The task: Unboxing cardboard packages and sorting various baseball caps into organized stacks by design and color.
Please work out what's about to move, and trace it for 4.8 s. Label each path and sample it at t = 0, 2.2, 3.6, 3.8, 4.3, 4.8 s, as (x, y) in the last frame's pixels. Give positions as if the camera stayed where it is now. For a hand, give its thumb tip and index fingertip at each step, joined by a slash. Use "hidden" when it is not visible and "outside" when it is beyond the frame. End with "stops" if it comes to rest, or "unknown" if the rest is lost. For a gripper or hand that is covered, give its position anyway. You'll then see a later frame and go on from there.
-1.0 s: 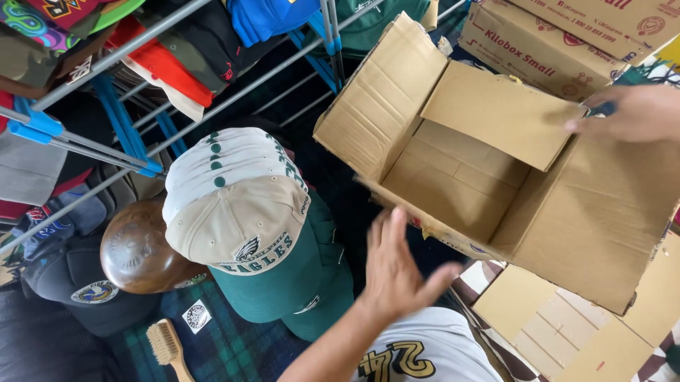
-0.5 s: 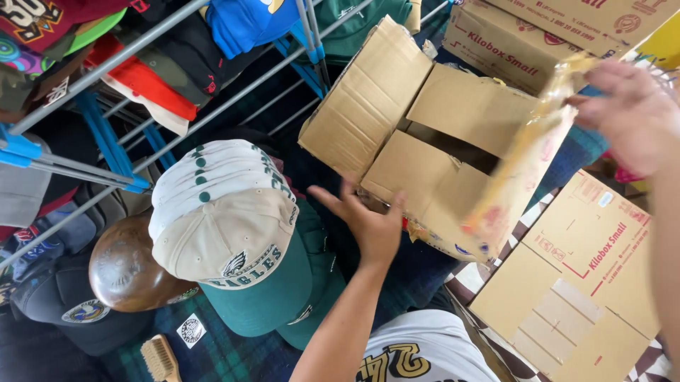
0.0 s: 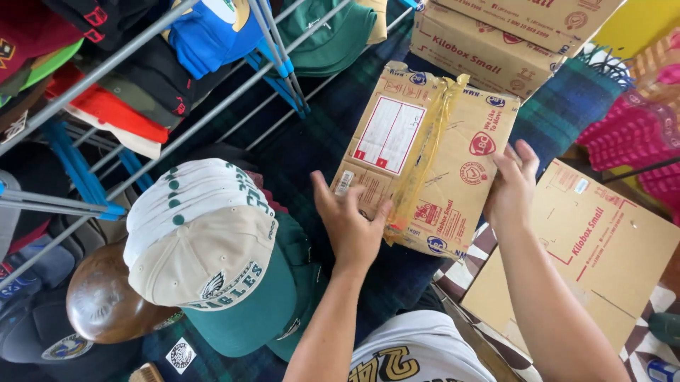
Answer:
stack of white and beige Eagles caps: (207, 249) (207, 249) (207, 242) (261, 193) (327, 158) (327, 161)
left hand: (391, 201)/(357, 180) (363, 301)/(337, 262) (193, 322)/(119, 289) (229, 288)/(155, 244) (327, 198)/(282, 193) (290, 323)/(243, 305)
right hand: (491, 153)/(518, 145) (507, 49)/(503, 56) (237, 202)/(195, 132) (311, 157)/(266, 97) (355, 118)/(346, 104) (383, 196)/(387, 188)

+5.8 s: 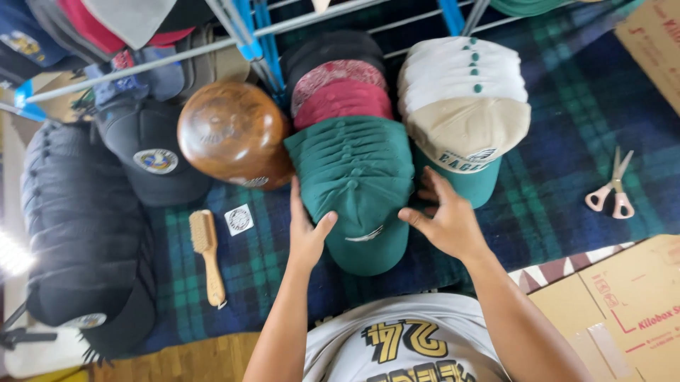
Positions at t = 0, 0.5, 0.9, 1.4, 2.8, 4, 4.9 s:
stack of white and beige Eagles caps: (465, 115) (465, 115) (495, 112) (586, 58) (557, 51) stops
stack of green caps: (353, 189) (353, 189) (353, 189) (353, 189) (362, 185) (511, 190) (632, 22)
stack of maroon and black caps: (338, 85) (338, 85) (338, 85) (338, 85) (352, 86) (386, 101) (386, 101)
left hand: (337, 213)/(295, 176) (478, 269)/(480, 228) (529, 186)/(481, 133) (581, 100)/(561, 38) (357, 234)/(279, 185) (435, 248)/(414, 180) (415, 238)/(413, 204)
right hand: (397, 215)/(427, 170) (480, 50)/(501, 23) (504, 66)/(542, 62) (649, 21)/outside (344, 54)/(376, 27) (559, 195)/(618, 132) outside

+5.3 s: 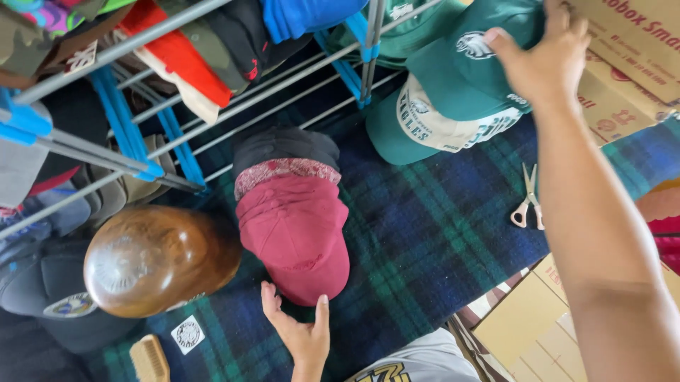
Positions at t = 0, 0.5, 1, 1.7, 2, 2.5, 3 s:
stack of maroon and black caps: (291, 212) (301, 206) (291, 210) (356, 152) (352, 146) (321, 155) (321, 155)
left hand: (323, 300)/(268, 287) (331, 275)/(259, 255) (335, 263)/(248, 244) (326, 215)/(307, 126) (320, 200)/(291, 159) (152, 335)/(103, 348) (157, 327)/(44, 311)
right hand: (491, 37)/outside (434, 57)/outside (273, 158)/(289, 126) (399, 106)/(422, 110) (395, 116)/(418, 113) (246, 255)/(256, 217) (205, 235)/(216, 200)

